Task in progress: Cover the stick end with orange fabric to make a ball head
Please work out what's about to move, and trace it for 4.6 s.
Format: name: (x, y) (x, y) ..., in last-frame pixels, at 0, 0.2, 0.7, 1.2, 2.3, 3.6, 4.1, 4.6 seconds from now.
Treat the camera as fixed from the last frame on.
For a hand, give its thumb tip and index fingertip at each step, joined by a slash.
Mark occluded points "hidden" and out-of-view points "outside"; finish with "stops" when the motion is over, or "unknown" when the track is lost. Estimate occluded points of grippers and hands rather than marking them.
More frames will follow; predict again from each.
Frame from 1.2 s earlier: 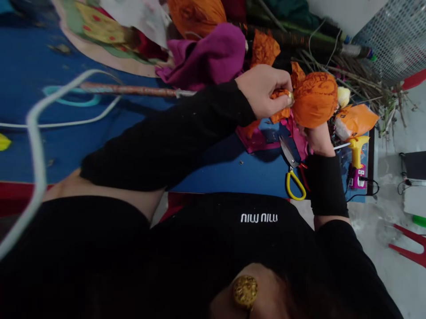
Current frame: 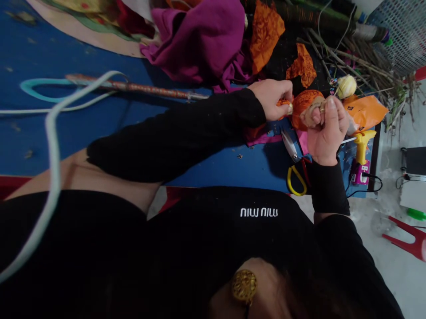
stick with orange fabric ball head: (304, 106) (304, 112) (315, 142) (326, 99) (317, 95) (313, 91) (315, 92) (311, 95)
left hand: (289, 107)/(290, 103) (289, 112)/(290, 106) (290, 133)/(296, 126) (292, 103)/(301, 88) (289, 102)/(295, 91) (289, 103)/(290, 106) (296, 103)/(287, 109) (290, 102)/(288, 110)
right hand: (331, 97)/(320, 117) (340, 89)/(328, 111) (324, 90)/(323, 104) (318, 95)/(308, 107) (314, 112)/(295, 124) (310, 98)/(324, 72) (315, 101)/(327, 76) (317, 102)/(323, 78)

